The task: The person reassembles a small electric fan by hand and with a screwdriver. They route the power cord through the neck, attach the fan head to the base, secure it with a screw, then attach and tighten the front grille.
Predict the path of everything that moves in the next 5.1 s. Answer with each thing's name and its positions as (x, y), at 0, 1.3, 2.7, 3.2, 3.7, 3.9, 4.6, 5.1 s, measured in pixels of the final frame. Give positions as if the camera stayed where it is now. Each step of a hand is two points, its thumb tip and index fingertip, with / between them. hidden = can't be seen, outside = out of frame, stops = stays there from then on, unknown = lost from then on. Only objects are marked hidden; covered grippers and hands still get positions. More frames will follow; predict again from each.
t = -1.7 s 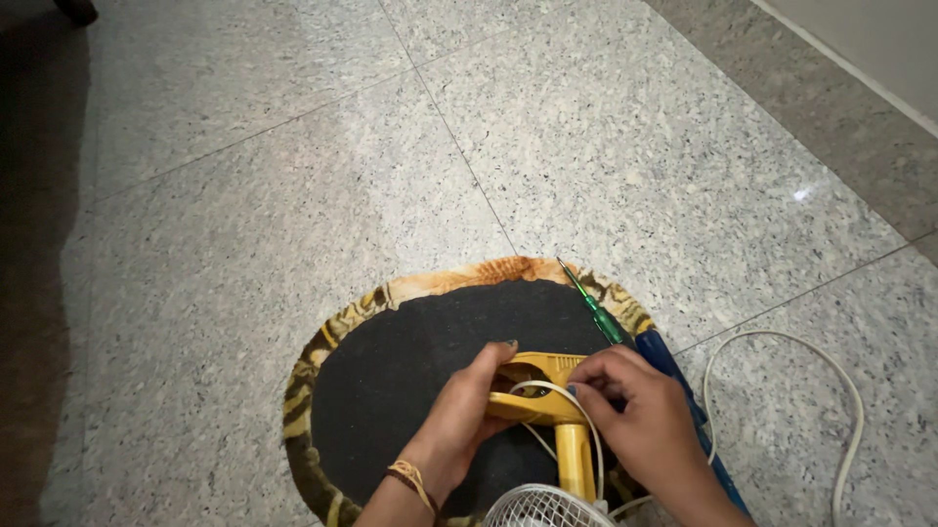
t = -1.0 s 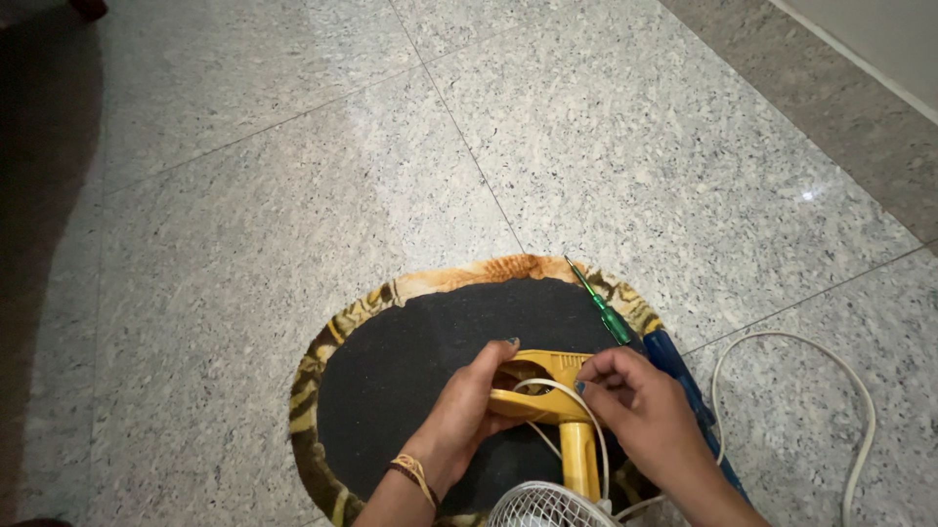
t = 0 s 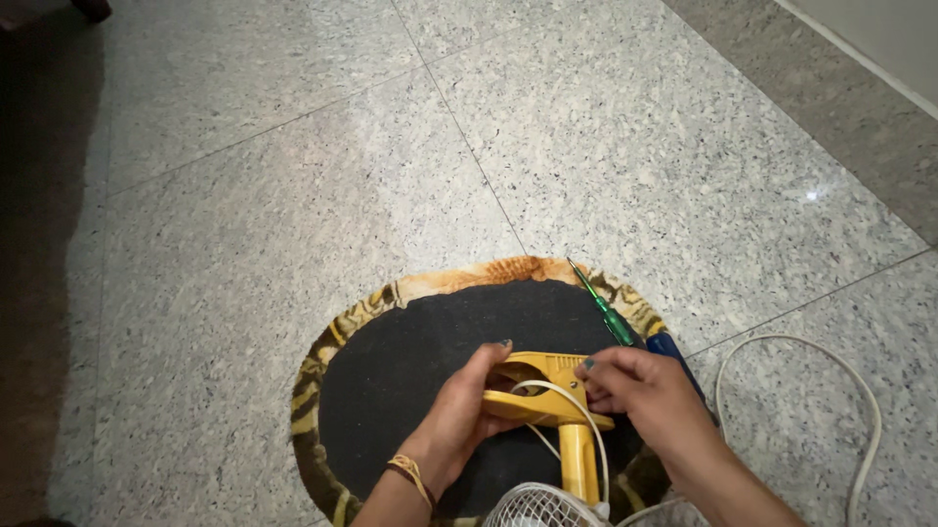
small yellow clip fan with white grille and cord: (576, 455) (533, 439) (522, 438) stops
left hand: (501, 346)/(529, 369) (442, 357)/(478, 373) stops
right hand: (595, 369)/(581, 378) (557, 365)/(556, 363) (522, 374)/(520, 359) (565, 364)/(561, 347) (552, 351)/(558, 344) (536, 352)/(534, 349) (514, 372)/(521, 359) (524, 375)/(512, 360)

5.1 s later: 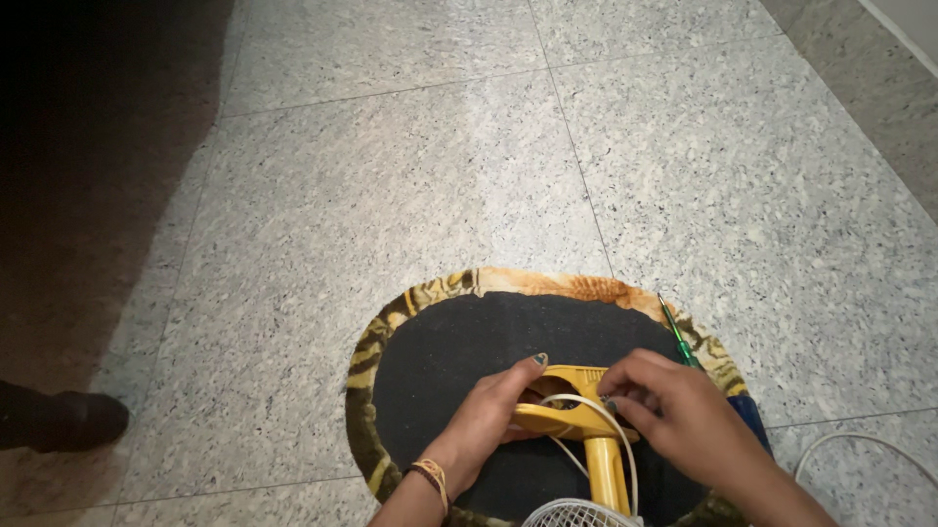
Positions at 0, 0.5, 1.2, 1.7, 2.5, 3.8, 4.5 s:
right hand: (615, 404)/(605, 386) (617, 402)/(609, 389) (609, 403)/(612, 389) (621, 401)/(614, 393) (616, 392)/(607, 399) (614, 410)/(610, 381) (655, 426)/(625, 416)

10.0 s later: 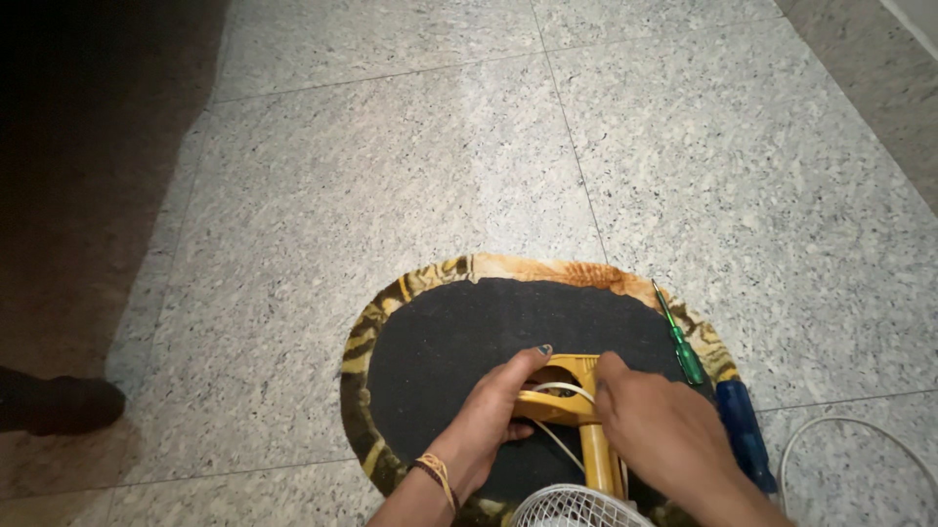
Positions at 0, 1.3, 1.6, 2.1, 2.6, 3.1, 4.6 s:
left hand: (536, 354)/(551, 375) (537, 355)/(552, 375) (537, 353)/(554, 375) (537, 352)/(552, 371) (540, 354)/(552, 399) (541, 355)/(554, 394) (591, 439)/(598, 430)
right hand: (605, 388)/(616, 388) (609, 391)/(612, 379) (613, 404)/(600, 381) (608, 383)/(616, 383) (623, 408)/(613, 378) (610, 407)/(608, 387) (652, 378)/(656, 397)

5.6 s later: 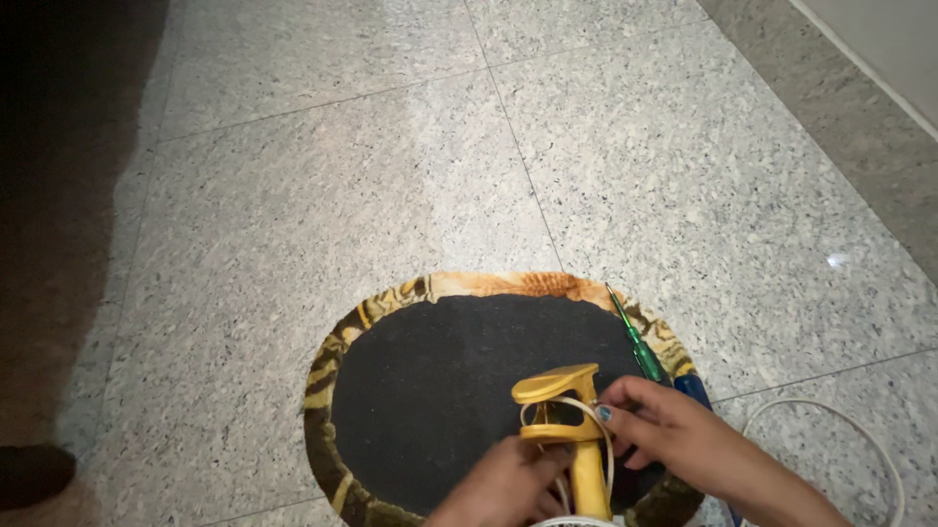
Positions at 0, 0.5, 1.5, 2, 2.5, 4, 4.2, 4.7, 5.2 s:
small yellow clip fan with white grille and cord: (586, 471) (585, 461) (585, 460) (591, 462) (565, 430) (428, 374) (450, 393) (417, 349) (437, 292)
left hand: (558, 456)/(568, 460) (557, 404)/(554, 401) (525, 355)/(515, 322) (521, 496)/(528, 513) (452, 497)/(451, 496) (486, 399)/(456, 333) (534, 415)/(529, 334) (385, 360)/(340, 224) (351, 279)/(297, 231)
right hand: (607, 413)/(596, 418) (607, 423)/(599, 407) (607, 426)/(572, 339) (553, 424)/(537, 363) (598, 325)/(566, 303) (572, 381)/(562, 349) (587, 393)/(572, 362) (592, 383)/(576, 368) (577, 389)/(560, 382)

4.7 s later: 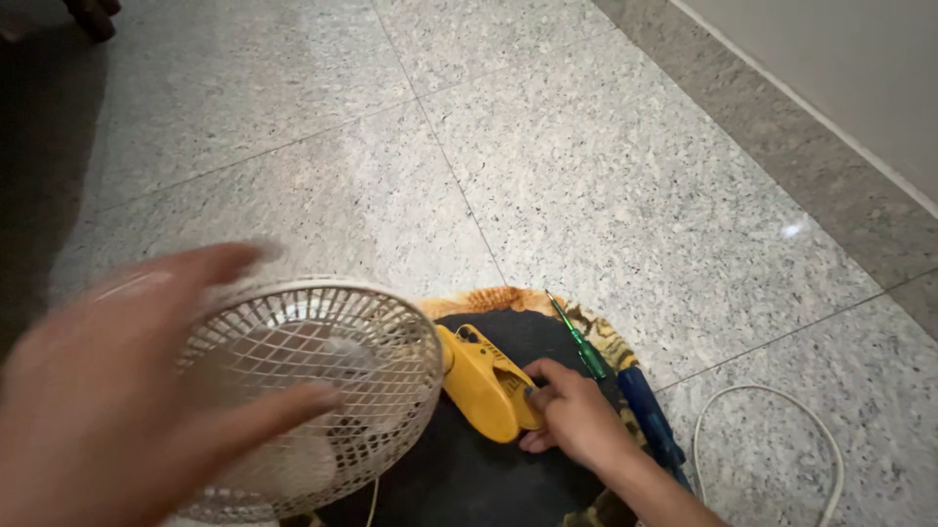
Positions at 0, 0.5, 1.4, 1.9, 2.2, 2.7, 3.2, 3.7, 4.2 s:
small yellow clip fan with white grille and cord: (363, 388) (351, 334) (462, 302) (432, 300) (420, 290) (413, 292) (333, 377) (351, 410) (373, 374)
green screwdriver: (582, 344) (582, 344) (582, 344) (582, 344) (582, 344) (582, 344) (582, 344) (576, 332) (507, 323)
left hand: (298, 409)/(244, 287) (259, 337)/(208, 299) (454, 316)/(390, 198) (402, 310)/(351, 206) (352, 223)/(349, 201) (344, 239)/(325, 234) (145, 408)/(188, 401) (140, 411)/(202, 413) (384, 394)/(351, 383)
right hand: (534, 392)/(520, 380) (525, 400)/(511, 396) (538, 425)/(532, 389) (540, 436)/(528, 401) (544, 435)/(525, 412) (537, 441)/(530, 413) (527, 427)/(526, 408) (591, 362)/(598, 338) (505, 336)/(503, 317)

